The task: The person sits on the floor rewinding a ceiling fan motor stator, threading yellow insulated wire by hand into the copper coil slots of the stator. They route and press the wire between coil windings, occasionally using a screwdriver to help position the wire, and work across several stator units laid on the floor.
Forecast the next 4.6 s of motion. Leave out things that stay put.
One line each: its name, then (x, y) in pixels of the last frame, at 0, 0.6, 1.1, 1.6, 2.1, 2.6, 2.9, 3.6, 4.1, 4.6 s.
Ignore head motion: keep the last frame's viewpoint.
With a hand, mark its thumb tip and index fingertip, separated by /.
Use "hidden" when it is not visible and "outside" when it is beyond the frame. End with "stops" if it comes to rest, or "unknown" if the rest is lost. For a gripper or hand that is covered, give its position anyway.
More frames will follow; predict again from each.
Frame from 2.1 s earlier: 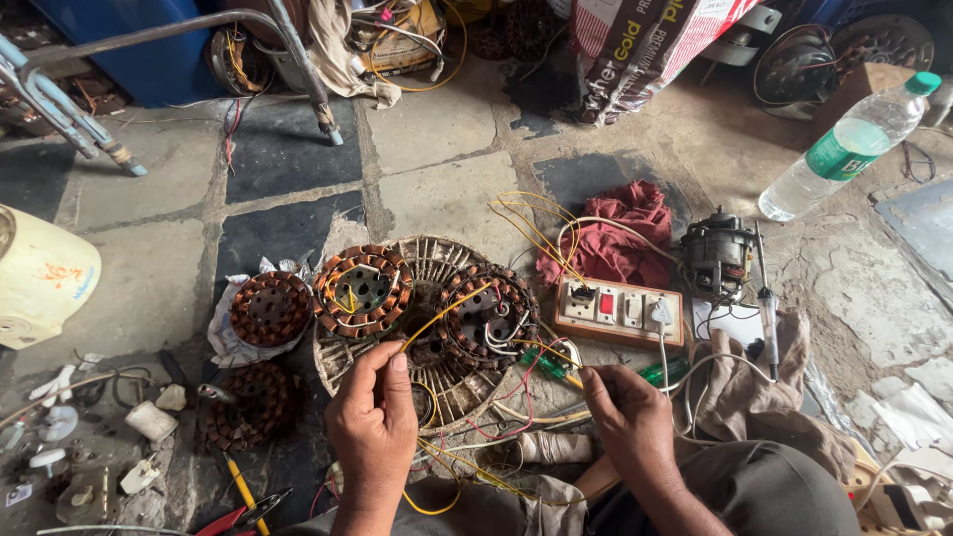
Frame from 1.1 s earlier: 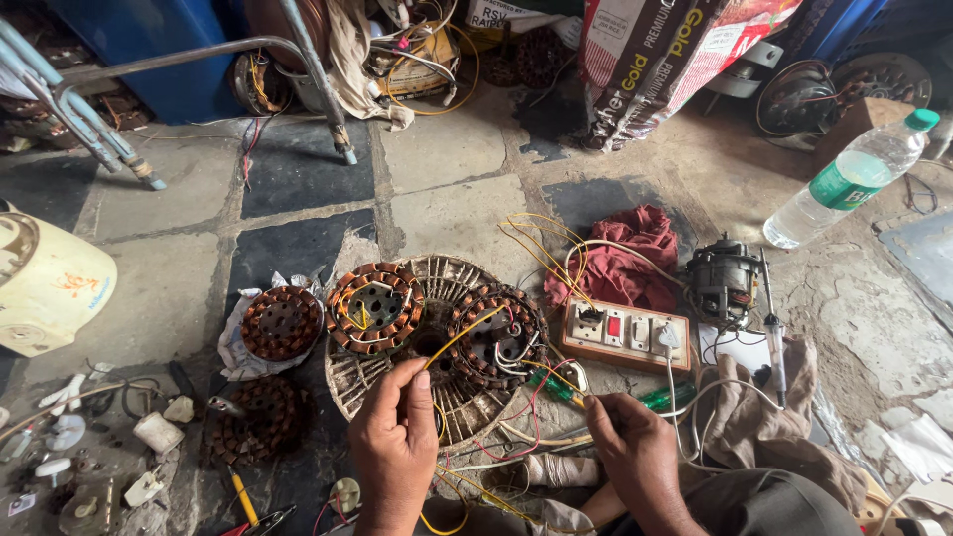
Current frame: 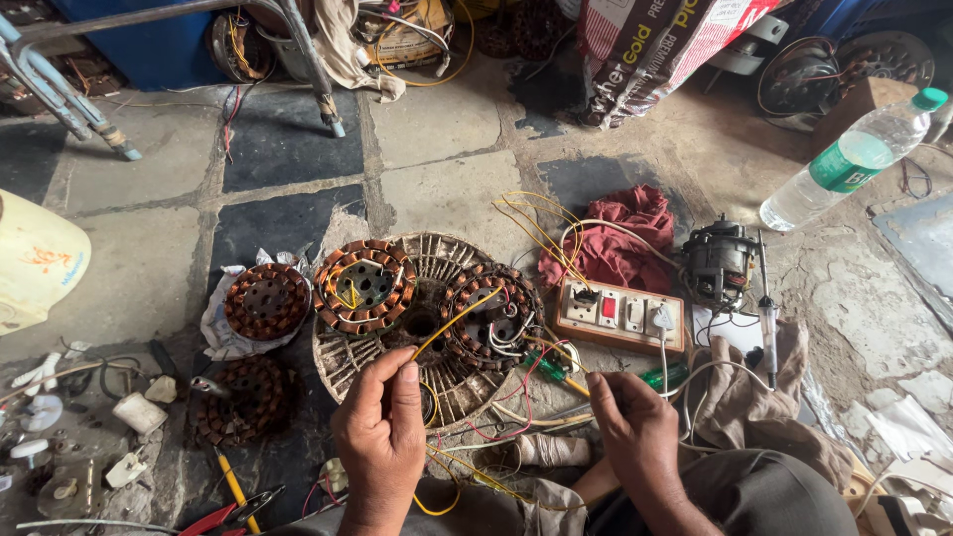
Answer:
yellow test lead wire: (573, 362) (566, 371) (567, 372) (566, 371) (569, 371) (569, 370) (568, 369) (567, 369) (568, 372) (568, 380)
right hand: (591, 381)/(592, 387) (586, 390)/(590, 400) (584, 391)/(589, 400) (584, 390)/(588, 399) (588, 386)/(590, 396) (589, 384)/(591, 391) (587, 386)/(590, 393) (589, 386)/(590, 394) (587, 389)/(588, 396) (577, 406)/(582, 415)

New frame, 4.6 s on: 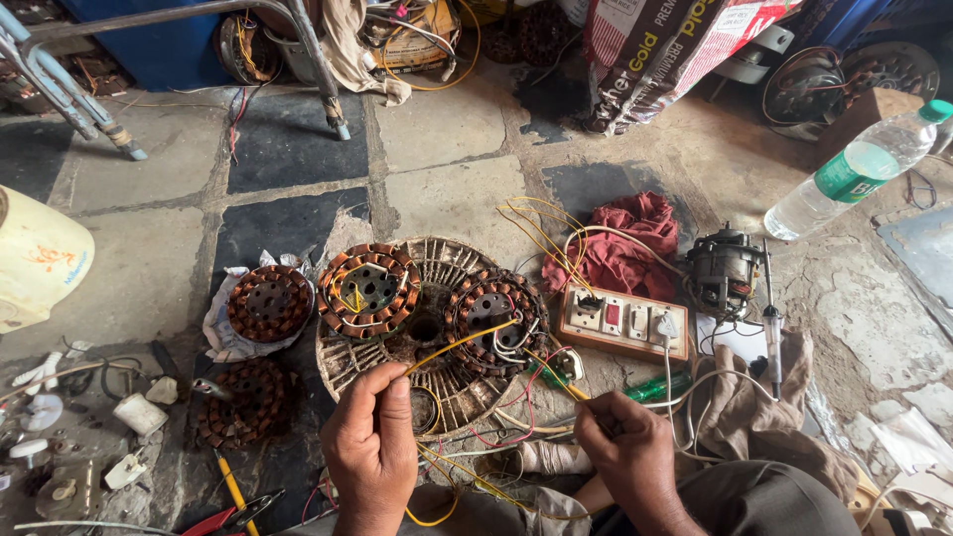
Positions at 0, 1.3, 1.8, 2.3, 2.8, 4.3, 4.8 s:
yellow test lead wire: (432, 356) (436, 331) (436, 333) (436, 335) (435, 337) (436, 337) (414, 321)
yellow test lead wire: (570, 387) (564, 382) (566, 380) (568, 380) (568, 376) (541, 398) (570, 383)
left hand: (399, 380)/(399, 367) (407, 358)/(407, 345) (407, 360)/(408, 346) (409, 361)/(410, 347) (410, 362)/(411, 347) (409, 363)/(410, 349) (382, 368)/(384, 358)
right hand: (579, 413)/(584, 422) (580, 409)/(584, 413) (581, 407)/(584, 412) (587, 401)/(589, 411) (585, 401)/(585, 412) (559, 429)/(563, 436) (586, 406)/(583, 414)

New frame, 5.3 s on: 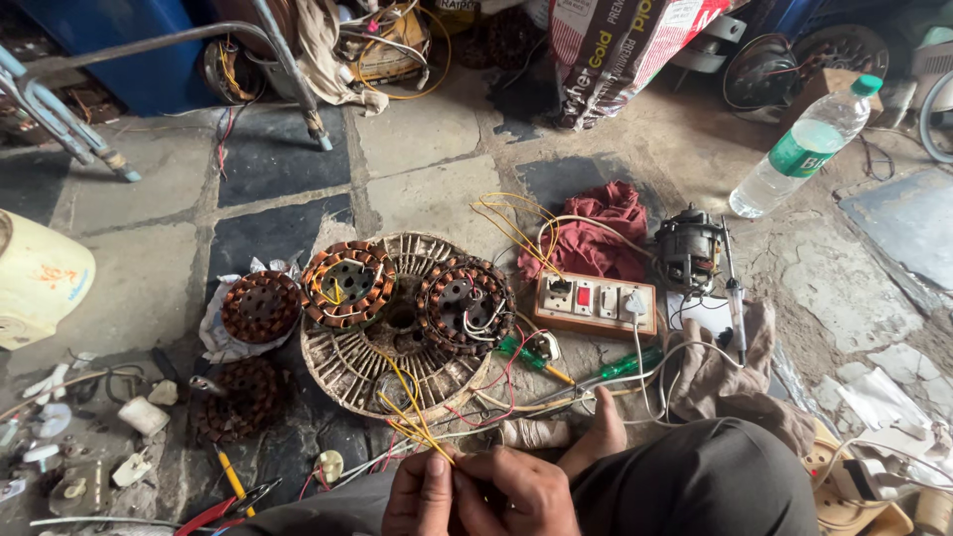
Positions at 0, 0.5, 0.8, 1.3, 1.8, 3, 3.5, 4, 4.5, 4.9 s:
yellow test lead wire: (410, 424) (309, 398) (265, 389) (270, 435) (304, 370) stops
yellow test lead wire: (414, 408) (310, 382) (268, 366) (419, 387) (363, 330) stops
left hand: (440, 467)/(452, 460) (320, 434)/(340, 431) (263, 424)/(282, 426) (393, 388)/(391, 363) (479, 337)/(469, 339) (473, 333)/(471, 341) (469, 343)/(469, 336) (483, 339)/(476, 341) (487, 339)/(474, 333) (483, 334)/(468, 337)
right hand: (465, 483)/(467, 464) (570, 303)/(570, 266) (568, 294)/(575, 282) (541, 418)/(542, 413) (486, 473)/(490, 455) (489, 473)/(490, 443) (517, 336)/(513, 312) (502, 324)/(510, 277) (493, 325)/(511, 291) (491, 324)/(508, 292)

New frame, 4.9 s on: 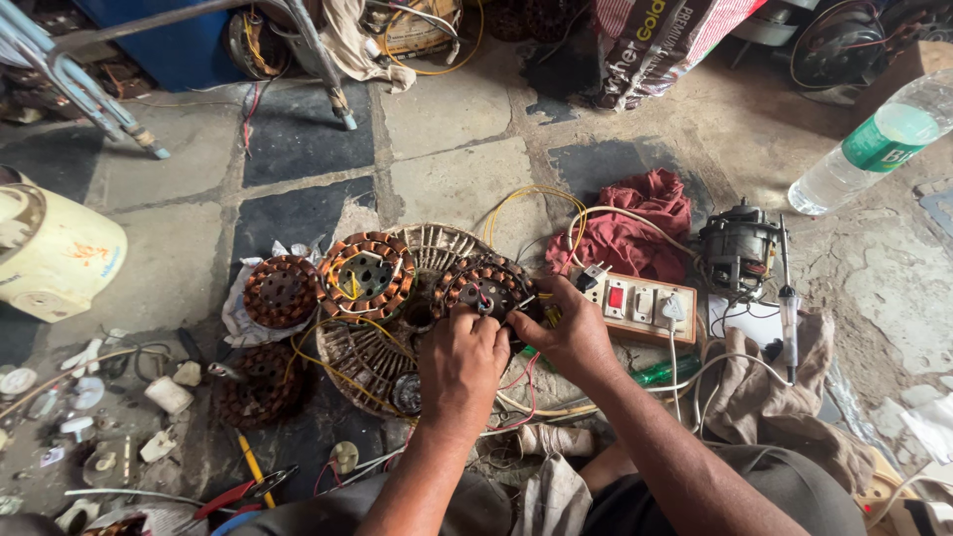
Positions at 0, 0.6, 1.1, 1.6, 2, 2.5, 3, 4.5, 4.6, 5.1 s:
yellow-handled screwdriver: (548, 311) (558, 312) (611, 389) (592, 386) (594, 382) (591, 383) (592, 372) (597, 368) stops
right hand: (514, 319)/(534, 286) (536, 307)/(551, 279) (620, 368)/(596, 388) (550, 362)/(559, 354) (548, 359)/(561, 356) (544, 358)/(555, 358) (541, 350)/(554, 351) stops

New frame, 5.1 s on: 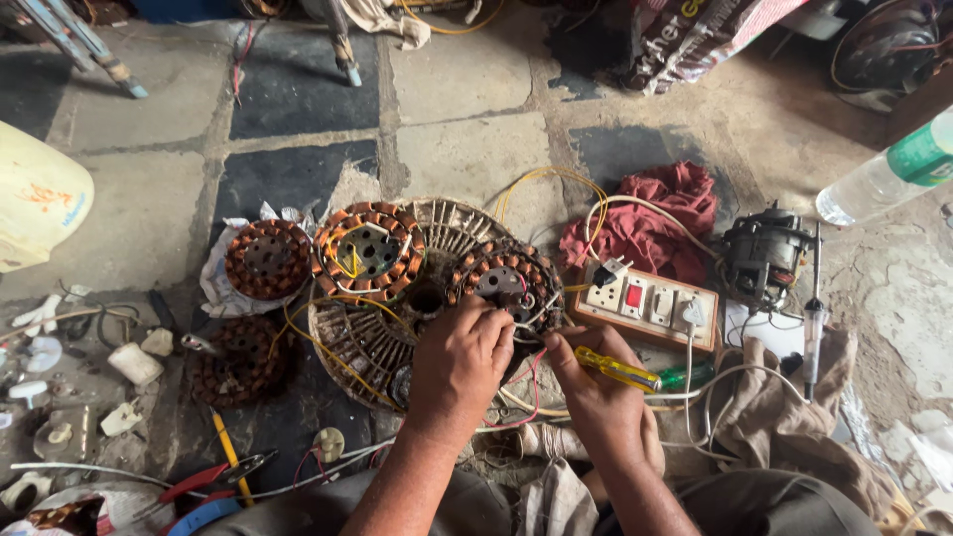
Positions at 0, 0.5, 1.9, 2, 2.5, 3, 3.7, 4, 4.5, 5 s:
yellow test lead wire: (313, 341) (313, 341) (366, 347) (359, 338) (353, 326) (291, 328) (430, 388) (340, 370) (369, 372) (373, 373)
yellow test lead wire: (378, 305) (378, 305) (378, 305) (378, 305) (369, 358) (297, 299) (444, 383) (356, 357) (408, 357) (418, 362)
black plug: (605, 274) (605, 274) (605, 274) (605, 274) (605, 274) (605, 274) (605, 274) (605, 274) (625, 254) (623, 277)
yellow-handled screwdriver: (608, 366) (604, 366) (547, 422) (551, 417) (570, 387) stops
left hand: (513, 326)/(504, 321) (512, 326)/(503, 320) (382, 376)/(377, 373) (381, 352)/(372, 359) (366, 347)/(386, 350) (331, 414)/(339, 393) (437, 425)/(452, 408) (375, 408)/(403, 392) (391, 426)/(411, 393) (400, 424)/(408, 413)
right hand: (551, 341)/(560, 345) (547, 340)/(556, 340) (515, 415)/(524, 383) (482, 422)/(503, 361) (412, 437)/(409, 411) (413, 508)/(412, 453) (452, 471)/(443, 458) (609, 334)/(605, 325) (633, 261)/(623, 255) (626, 283)/(625, 271)

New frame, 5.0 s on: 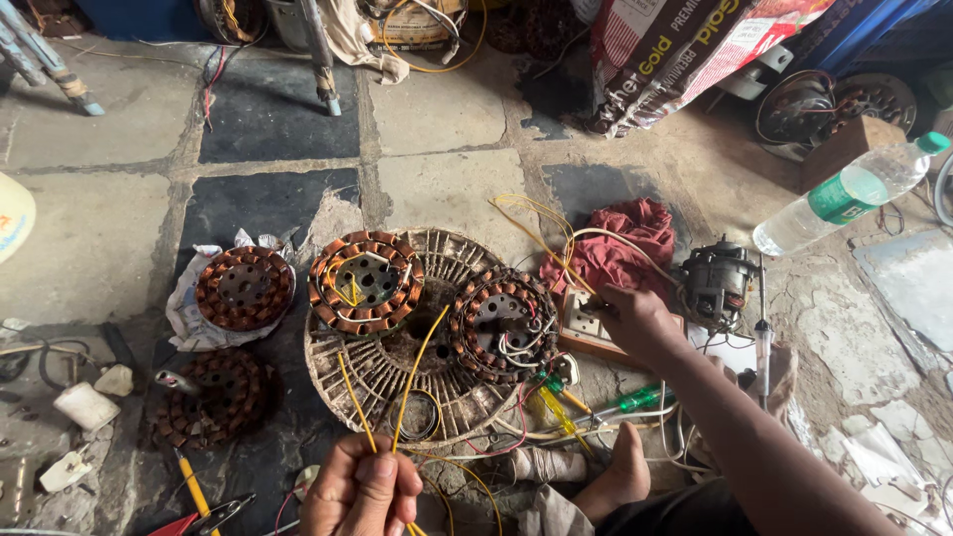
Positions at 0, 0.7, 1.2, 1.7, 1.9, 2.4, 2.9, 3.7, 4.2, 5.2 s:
yellow test lead wire: (357, 405) (460, 371) (462, 333) (456, 333) (448, 322) (457, 326) (474, 325) stops
yellow test lead wire: (407, 392) (596, 373) (597, 327) (577, 353) (571, 369) stops
left hand: (384, 458)/(390, 446) (460, 436)/(463, 415) (432, 360)/(428, 345) (426, 360)/(424, 348) (422, 356)/(418, 342) (432, 357)/(428, 342) (448, 356)/(444, 342) stops
right hand: (594, 309)/(593, 298) (600, 412)/(581, 407) (627, 361)/(612, 368) (599, 370)/(596, 382) (592, 382)/(589, 390) (581, 377)/(581, 386) (580, 377)/(581, 386) (587, 379)/(583, 384) stops

